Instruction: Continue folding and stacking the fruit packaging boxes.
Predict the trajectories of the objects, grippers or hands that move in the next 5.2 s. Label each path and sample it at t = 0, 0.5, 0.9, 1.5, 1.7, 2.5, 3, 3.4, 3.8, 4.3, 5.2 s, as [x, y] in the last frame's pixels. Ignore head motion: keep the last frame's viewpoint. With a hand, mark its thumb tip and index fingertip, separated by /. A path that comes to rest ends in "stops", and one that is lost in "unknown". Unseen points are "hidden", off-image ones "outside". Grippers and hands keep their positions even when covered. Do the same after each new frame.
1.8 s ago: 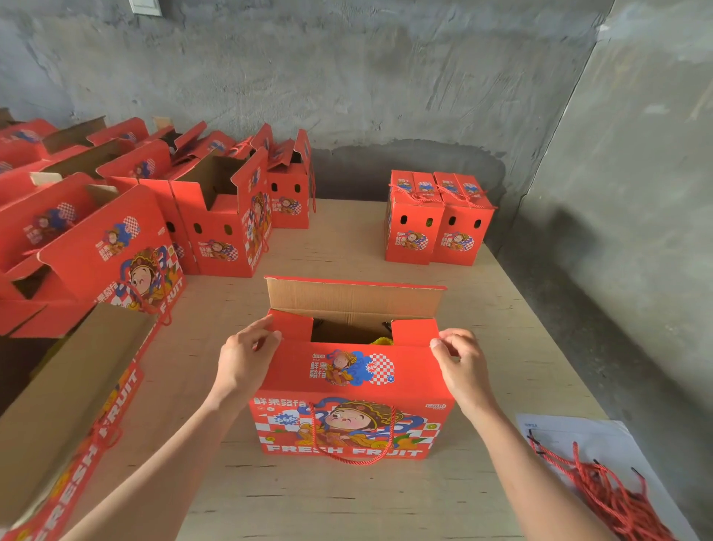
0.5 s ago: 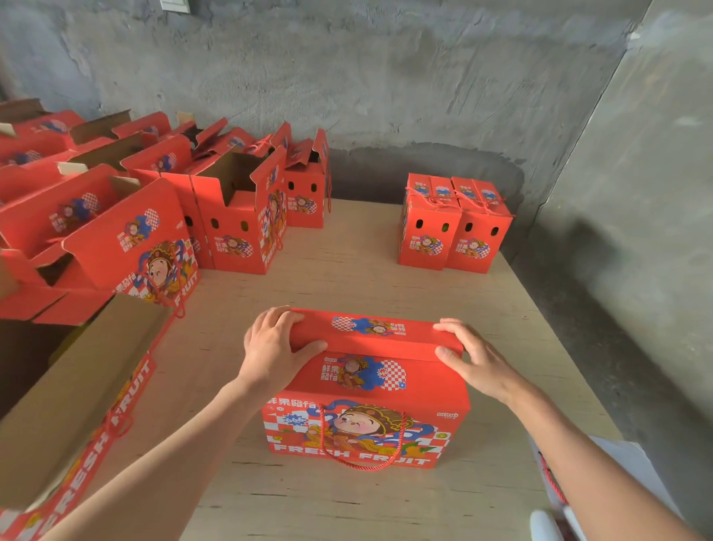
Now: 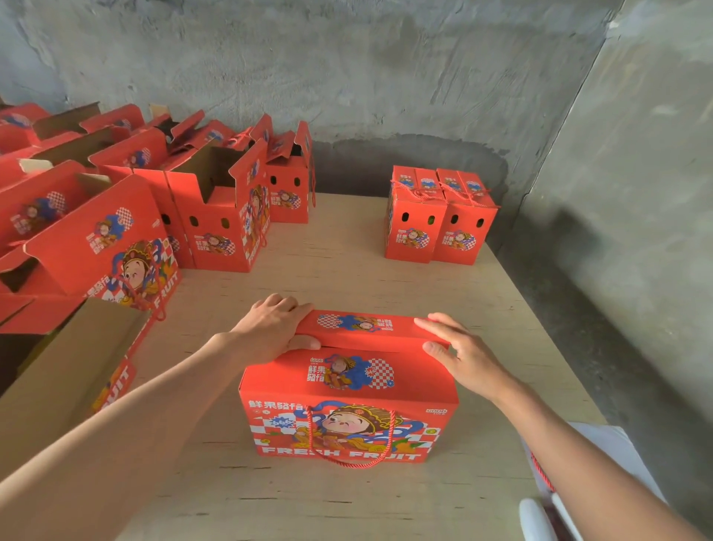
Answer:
red fruit gift box: [350, 388] [350, 389] [351, 390] [353, 391] [347, 389] [372, 390] [377, 391] [379, 393] [397, 353] [406, 340] [464, 315]
left hand: [320, 342]/[313, 300] [344, 344]/[315, 312] [363, 347]/[337, 306] [351, 330]/[344, 295] [365, 354]/[360, 323] [320, 368]/[312, 420] [350, 314]/[355, 330] [333, 299]/[331, 320] [354, 299]/[351, 297] [384, 324]/[371, 304] [461, 313]/[466, 292]
right hand: [423, 342]/[414, 318] [423, 342]/[413, 320] [422, 343]/[412, 321] [415, 346]/[398, 323] [414, 344]/[398, 323] [454, 401]/[435, 436] [417, 307]/[412, 311] [389, 284]/[381, 290] [394, 155]/[392, 157] [427, 221]/[420, 228] [460, 337]/[465, 301]

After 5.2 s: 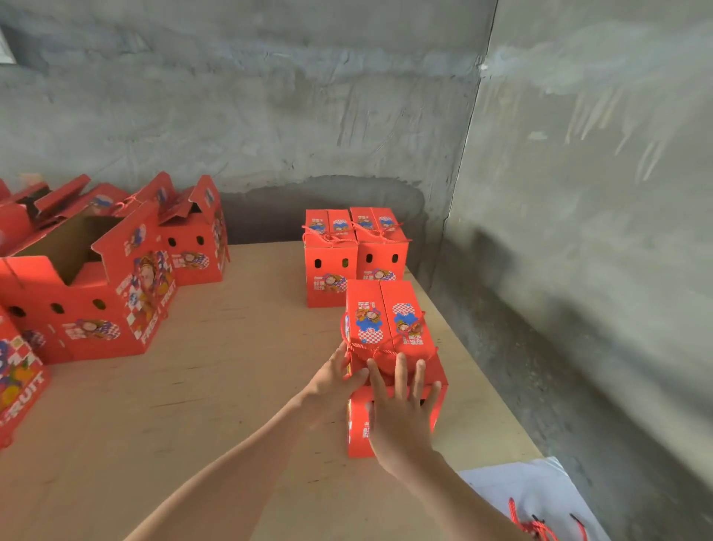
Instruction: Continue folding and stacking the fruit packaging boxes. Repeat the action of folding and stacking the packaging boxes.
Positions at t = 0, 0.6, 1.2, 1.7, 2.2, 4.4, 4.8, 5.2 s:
red fruit gift box: [390, 359] [390, 315] [400, 305] [408, 296] stops
red fruit gift box: outside outside outside outside outside [233, 524] [235, 524] [238, 522]
left hand: [364, 373]/[369, 347] [368, 330]/[381, 297] [305, 347]/[313, 335] outside outside [79, 525]/[102, 492] [20, 503]/[80, 460] [74, 503]/[93, 471]
right hand: [368, 401]/[369, 358] [383, 311]/[386, 284] [360, 310]/[356, 280] [42, 517]/[43, 488] outside outside/[318, 486] [340, 455]/[318, 435] [346, 454]/[331, 463]

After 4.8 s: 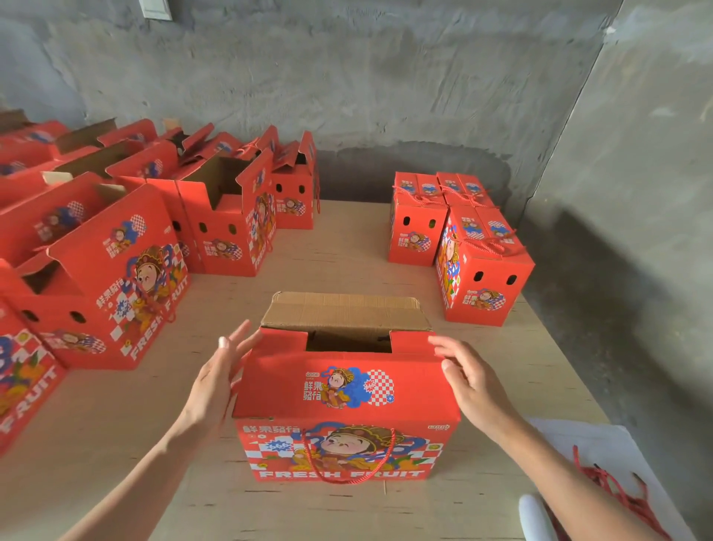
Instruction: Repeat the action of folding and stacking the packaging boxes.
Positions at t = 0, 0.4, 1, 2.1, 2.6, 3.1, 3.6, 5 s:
left hand: [232, 336]/[257, 323] [256, 348]/[264, 333] [255, 349]/[257, 347] [253, 358]/[244, 327] [254, 360]/[256, 310] [289, 360]/[265, 329] [251, 352]/[272, 329] [382, 407]/[378, 372]
right hand: [443, 361]/[427, 342] [446, 362]/[434, 367] [443, 360]/[435, 365] [424, 381]/[422, 330] [424, 373]/[422, 336] [413, 359]/[404, 331] [415, 358]/[404, 330] [401, 345]/[384, 329]

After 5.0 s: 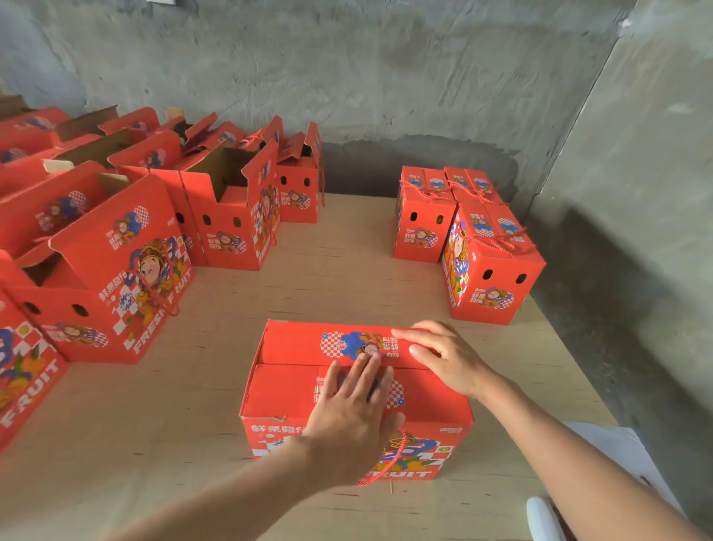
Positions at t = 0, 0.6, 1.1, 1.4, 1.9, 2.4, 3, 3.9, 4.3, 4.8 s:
red fruit gift box: [356, 402] [366, 384] [372, 387] [372, 389] [373, 399] [402, 337] [430, 350] [433, 289] [435, 267] [440, 264]
left hand: [394, 409]/[387, 371] [329, 331]/[325, 306] [323, 348]/[333, 385] [322, 324]/[332, 337] [375, 285]/[351, 303] [365, 312]/[364, 273] [413, 366]/[406, 328] [397, 317]/[412, 275] [396, 304]/[399, 276] [327, 345]/[330, 346]
right hand: [411, 344]/[394, 328] [387, 394]/[417, 352] [416, 380]/[401, 376] [412, 327]/[419, 328] [365, 278]/[356, 293] [402, 168]/[401, 177] [449, 242]/[445, 258] [439, 318]/[426, 268] [451, 274]/[432, 247] [337, 365]/[322, 338]

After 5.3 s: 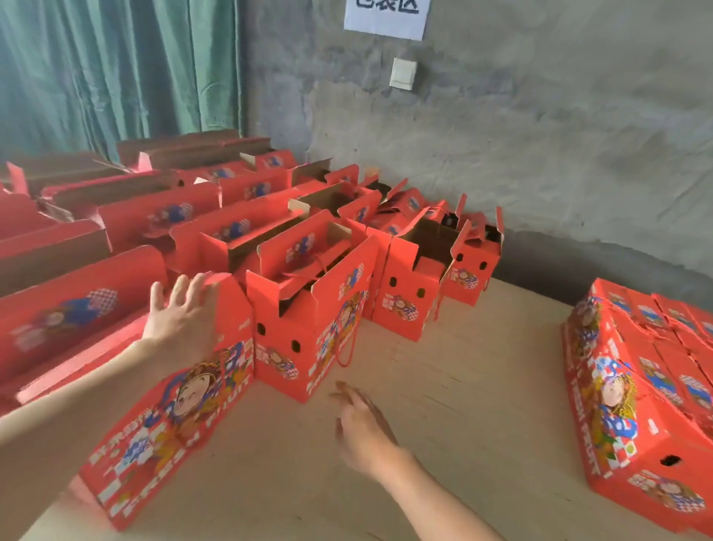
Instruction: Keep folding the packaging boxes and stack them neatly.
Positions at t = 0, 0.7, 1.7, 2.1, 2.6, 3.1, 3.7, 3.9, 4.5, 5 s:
red fruit gift box: [310, 312] [345, 345] [498, 517] outside outside outside outside outside [494, 540] [492, 540]
left hand: [225, 324]/[213, 277] [224, 323]/[211, 293] unknown
right hand: [346, 417]/[332, 382] [356, 421]/[352, 388] outside outside unknown

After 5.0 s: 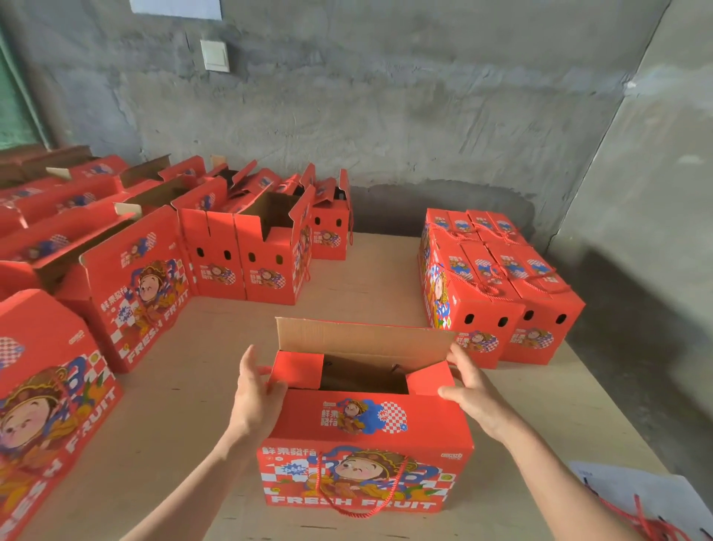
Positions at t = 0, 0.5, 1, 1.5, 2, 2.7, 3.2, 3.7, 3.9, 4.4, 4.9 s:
red fruit gift box: [363, 426] [363, 431] [361, 429] [360, 428] [362, 429] [360, 428] [376, 419] [394, 411] [393, 412] [383, 428] [401, 363]
left hand: [279, 379]/[252, 345] [329, 384]/[298, 351] [325, 382]/[325, 341] [338, 381]/[326, 343] [381, 388]/[353, 349] [367, 370]/[362, 337] [396, 429]/[383, 385] [334, 426]/[344, 469] [338, 392]/[366, 402] [363, 313]/[362, 333] [363, 333]/[355, 300]
right hand: [437, 389]/[444, 342] [432, 377]/[423, 355] [433, 385]/[421, 360] [434, 384]/[423, 359] [432, 384]/[422, 360] [436, 383]/[419, 367] [455, 407]/[449, 397] [466, 422]/[432, 445] [435, 375]/[414, 393] [390, 331]/[379, 334] [395, 189]/[384, 192]

